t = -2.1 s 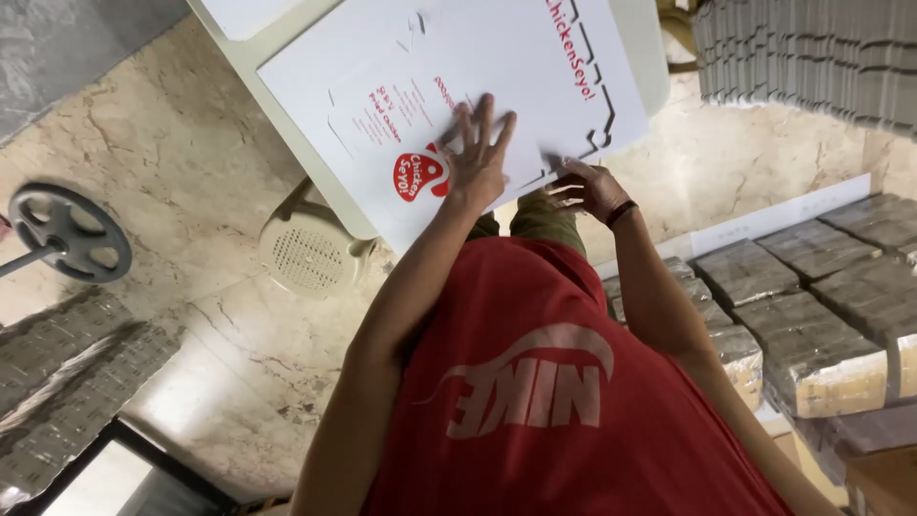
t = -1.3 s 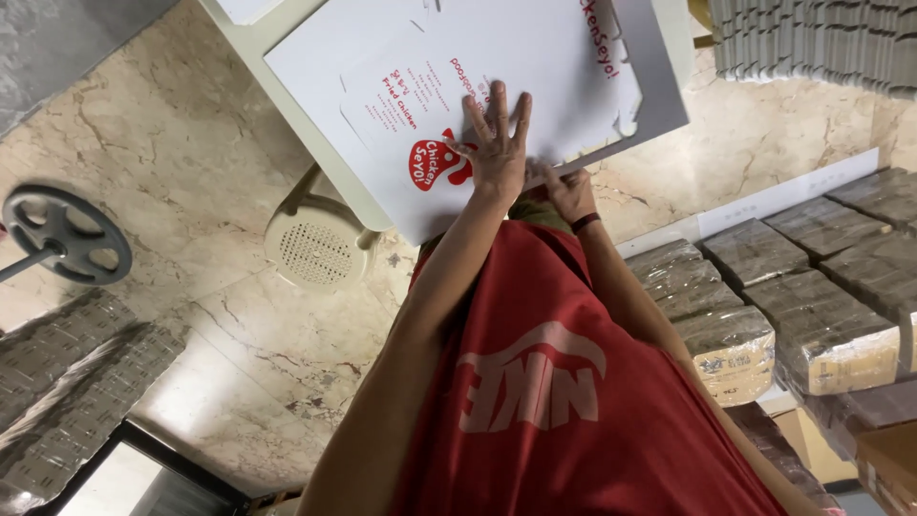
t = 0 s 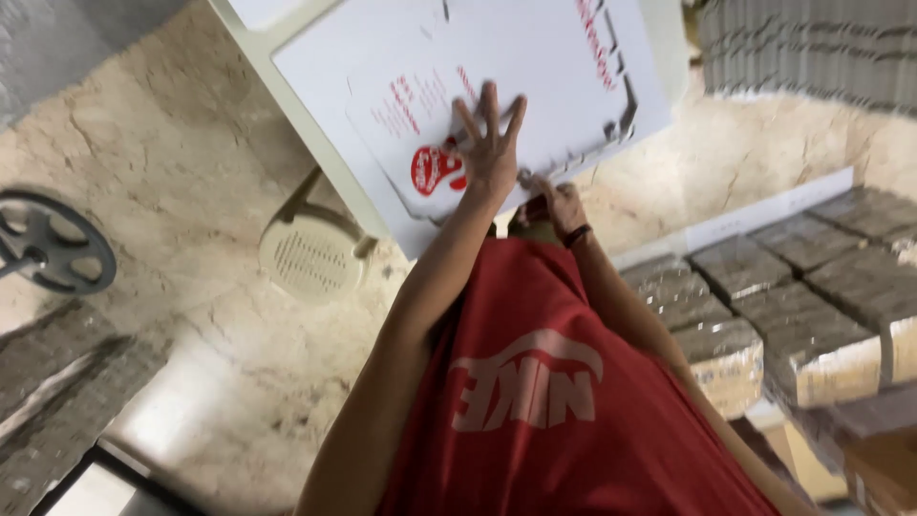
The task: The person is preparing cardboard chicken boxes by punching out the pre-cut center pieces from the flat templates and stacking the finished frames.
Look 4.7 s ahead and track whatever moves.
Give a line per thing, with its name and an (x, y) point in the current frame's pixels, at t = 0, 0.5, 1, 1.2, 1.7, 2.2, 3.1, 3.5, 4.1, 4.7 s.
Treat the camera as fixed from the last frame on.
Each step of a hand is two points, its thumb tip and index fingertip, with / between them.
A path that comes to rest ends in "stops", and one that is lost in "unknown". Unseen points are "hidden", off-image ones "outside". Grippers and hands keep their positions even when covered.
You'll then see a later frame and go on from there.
white cardboard outer frames (bunch): (476, 95) (474, 78) (467, 82) (472, 86) (491, 119) (465, 93) outside outside outside outside
bunch of die-cut ChickenSeyo box blanks: (487, 103) (488, 114) (488, 114) (488, 114) (488, 114) (488, 114) (488, 114) (488, 114) (488, 114) (497, 119)
left hand: (495, 156)/(523, 98) (398, 223)/(345, 224) (402, 204)/(367, 217) (400, 212)/(366, 211) (427, 229)/(396, 220) (393, 228)/(351, 238) outside outside (326, 4)/outside (437, 180)/(382, 182)
right hand: (533, 173)/(527, 211) (624, 66)/(649, 40) (589, 55)/(624, 23) (603, 49)/(626, 14) (621, 77)/(643, 40) (632, 48)/outside outside outside outside (581, 86)/(606, 43)

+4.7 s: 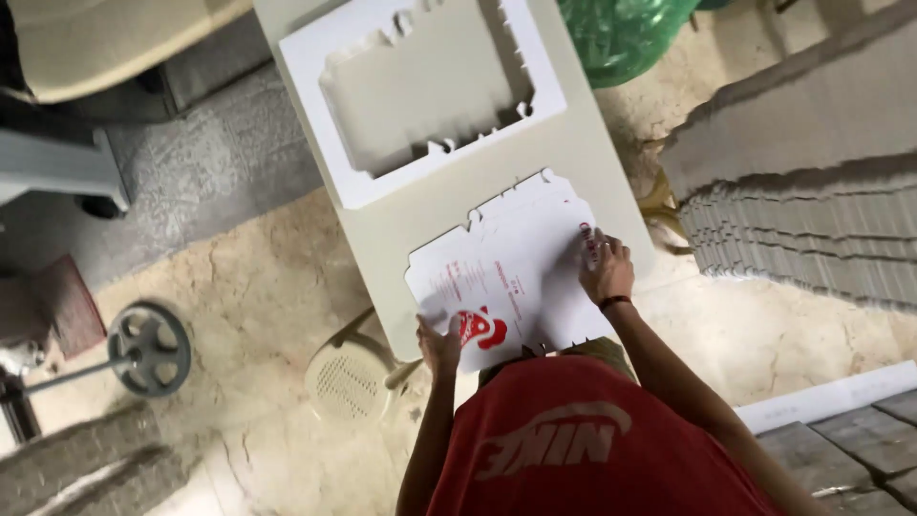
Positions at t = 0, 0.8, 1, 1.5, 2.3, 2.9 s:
bunch of die-cut ChickenSeyo box blanks: (513, 275) (541, 309) (575, 293) outside (879, 102) (845, 120)
left hand: (461, 317)/(418, 315) (448, 330)/(444, 310) (466, 301)/(458, 270) outside outside outside
right hand: (580, 257)/(597, 230) (628, 293)/(636, 296) (682, 307)/(682, 304) outside outside outside

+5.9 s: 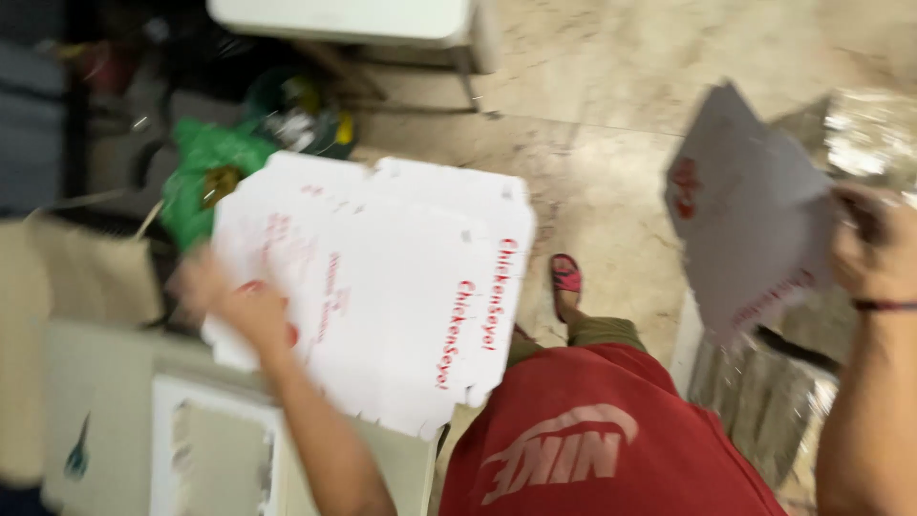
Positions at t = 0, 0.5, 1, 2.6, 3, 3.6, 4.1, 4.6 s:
bunch of die-cut ChickenSeyo box blanks: (351, 315) (532, 417) stops
single die-cut ChickenSeyo box blank: (748, 212) (721, 331) (696, 453) outside (812, 383) (850, 210) outside outside
right hand: (839, 205)/(832, 193) (860, 314)/outside (805, 464)/(834, 447) outside outside/(873, 511) outside outside (794, 400)/(780, 394)

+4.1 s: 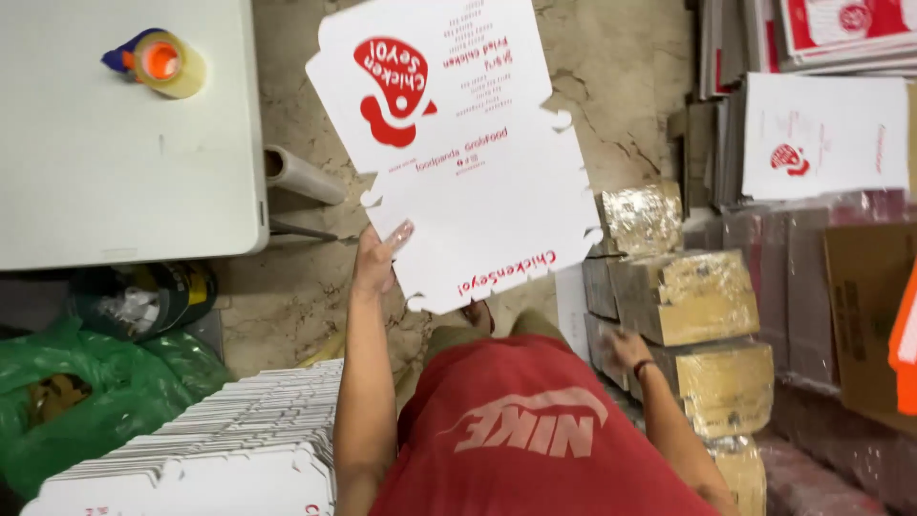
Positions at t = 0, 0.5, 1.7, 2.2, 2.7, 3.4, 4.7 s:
single die-cut ChickenSeyo box blank: (458, 143) outside hidden hidden hidden hidden hidden
stack of unpunched ChickenSeyo printed sheets: (825, 135) (825, 135) (825, 135) (825, 135) (825, 135) (825, 135) outside
left hand: (411, 228)/(407, 221) (320, 81)/(310, 77) unknown
right hand: (595, 329)/(597, 329) (573, 257)/(569, 259) outside/(354, 0) outside outside outside outside/(615, 3)

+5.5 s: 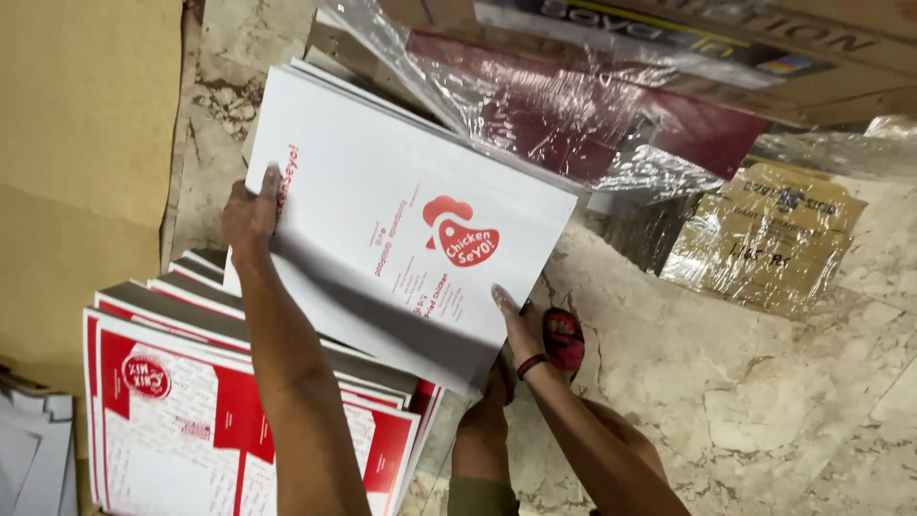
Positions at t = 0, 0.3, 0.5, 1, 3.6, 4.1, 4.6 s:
stack of unpunched ChickenSeyo printed sheets: (401, 226) (415, 226) (450, 241) (497, 257) outside hidden hidden
left hand: (271, 170)/(251, 188) (285, 176)/(259, 194) (315, 196)/(291, 215) (362, 219)/(338, 224) unknown
right hand: (498, 290)/(504, 284) (503, 293)/(524, 296) (538, 307)/(550, 310) (601, 273)/(592, 288) unknown

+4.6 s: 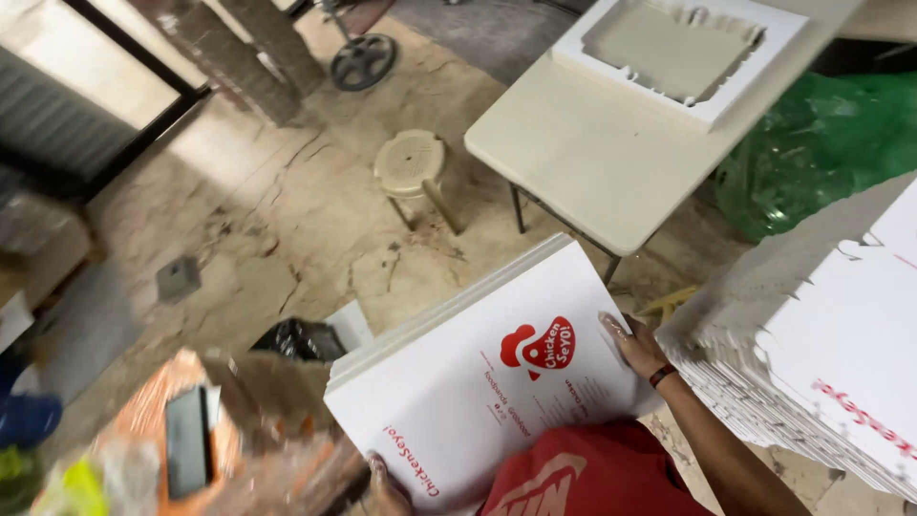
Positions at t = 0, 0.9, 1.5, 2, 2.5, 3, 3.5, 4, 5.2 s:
stack of unpunched ChickenSeyo printed sheets: (490, 380) (543, 176) (570, 159) (573, 121) (575, 130) (570, 143) (573, 127) (578, 136) (575, 136)
left hand: (382, 460)/(375, 449) (479, 116)/(485, 111) (506, 90)/(495, 92) (483, 115)/(474, 123) (484, 108)/(473, 131) (475, 135)/(478, 131) (560, 62)/(562, 56) (571, 60)/(556, 76) (475, 119)/(470, 134)
right hand: (598, 313)/(605, 315) (634, 196)/(648, 246) (656, 161)/(649, 213) (656, 130)/(646, 171) (652, 150)/(646, 189) (660, 159)/(684, 197) (664, 103)/(688, 120) (664, 109)/(682, 137) (618, 203)/(616, 235)

